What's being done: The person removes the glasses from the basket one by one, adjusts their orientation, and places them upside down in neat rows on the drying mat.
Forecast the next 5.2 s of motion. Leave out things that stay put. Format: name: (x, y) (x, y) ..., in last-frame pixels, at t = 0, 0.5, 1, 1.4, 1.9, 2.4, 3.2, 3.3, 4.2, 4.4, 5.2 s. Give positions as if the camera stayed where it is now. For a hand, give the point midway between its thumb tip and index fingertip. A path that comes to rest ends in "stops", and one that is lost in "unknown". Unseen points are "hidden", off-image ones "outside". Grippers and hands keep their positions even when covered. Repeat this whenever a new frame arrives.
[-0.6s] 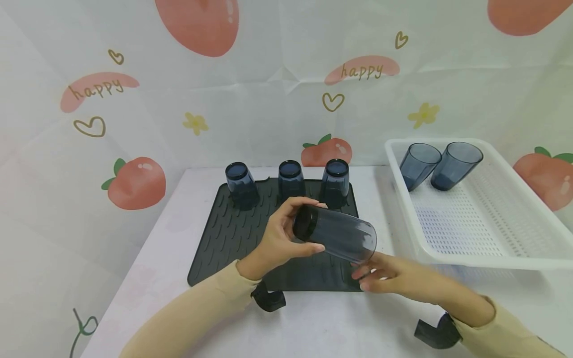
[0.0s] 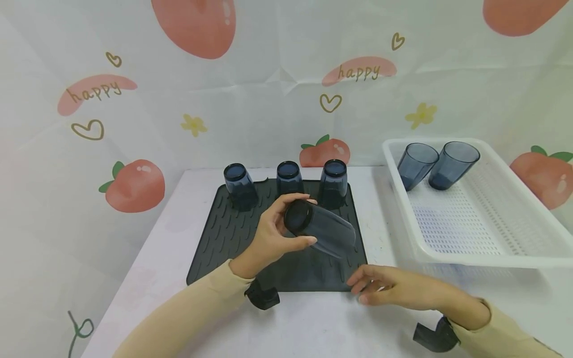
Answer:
blue translucent glass: (321, 228) (307, 224) (280, 213) (249, 208) (232, 217) (227, 222) (229, 228) stops
left hand: (309, 217) (297, 211) (270, 199) (237, 194) (222, 203) (219, 208) (221, 213) stops

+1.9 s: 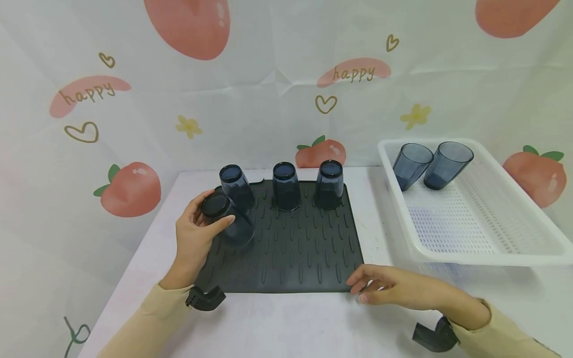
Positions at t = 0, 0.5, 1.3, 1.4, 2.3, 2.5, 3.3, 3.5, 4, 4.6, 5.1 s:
blue translucent glass: (228, 219) (223, 223) (225, 229) stops
left hand: (218, 205) (215, 209) (217, 214) stops

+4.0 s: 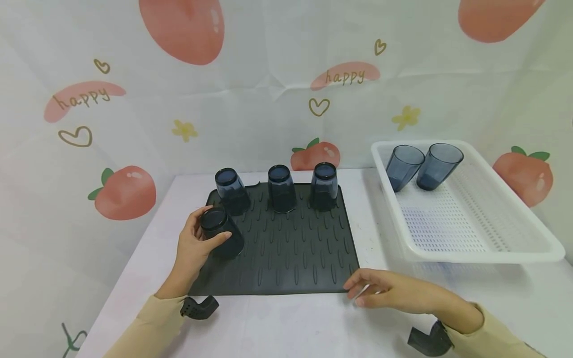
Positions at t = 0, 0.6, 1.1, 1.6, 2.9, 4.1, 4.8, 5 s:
left hand: (216, 221) (215, 220) (215, 220) (215, 220) (213, 221) (215, 216) (270, 243) (287, 254)

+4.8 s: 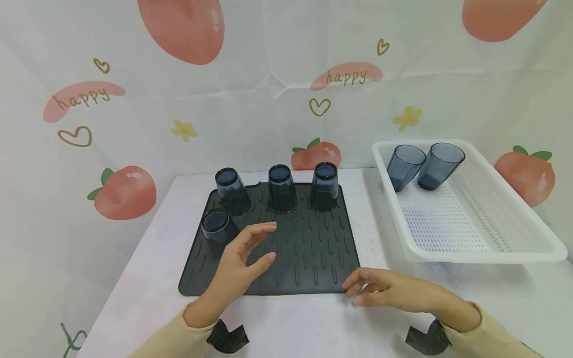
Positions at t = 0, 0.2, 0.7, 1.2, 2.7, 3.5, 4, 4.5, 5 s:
left hand: (271, 244) (288, 255) (309, 276) (314, 291) (317, 294) stops
right hand: (349, 298) (350, 298) (348, 297) (348, 297) (386, 186) (442, 123) (460, 122) (458, 143) (457, 151)

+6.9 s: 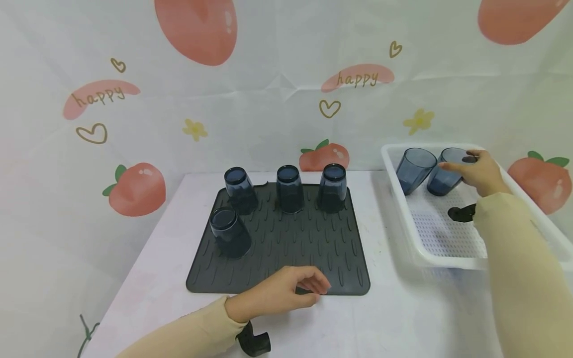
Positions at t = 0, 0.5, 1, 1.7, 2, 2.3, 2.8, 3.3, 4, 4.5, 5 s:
blue translucent glass: (450, 171) (455, 179) (469, 166) (476, 158) (469, 157) (455, 162) (422, 180) (392, 213) (368, 237) (359, 243) (354, 247)
left hand: (323, 296) (323, 294) (325, 295) (325, 295) (325, 296) (323, 296) (322, 296) (322, 297) (321, 287) (319, 260) (331, 259)
right hand: (457, 156) (463, 160) (479, 146) (493, 139) (490, 141) (480, 150) (445, 172) (407, 204) (382, 228) (373, 234) (367, 239)

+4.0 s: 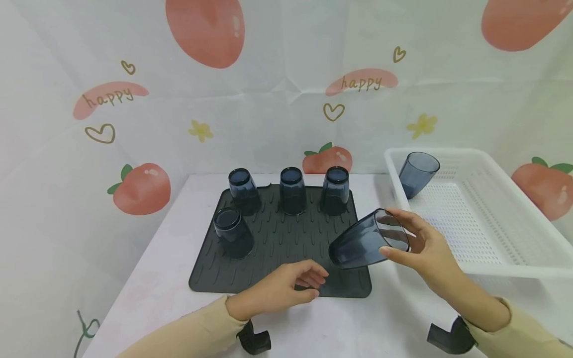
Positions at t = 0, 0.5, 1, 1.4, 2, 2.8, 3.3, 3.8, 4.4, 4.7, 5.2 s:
blue translucent glass: (369, 240) (360, 245) (355, 249) (351, 255) (348, 256) (337, 255) (334, 254) (328, 263) (316, 257) (311, 250) (301, 237)
left hand: (322, 288) (320, 261) (333, 261) (337, 264) (331, 266) (318, 262) (310, 253) (309, 254) (303, 245) (299, 237) (289, 224)
right hand: (383, 230) (374, 237) (369, 241) (366, 246) (363, 247) (363, 251) (359, 256) (351, 273) (354, 294) (354, 301) (353, 303)

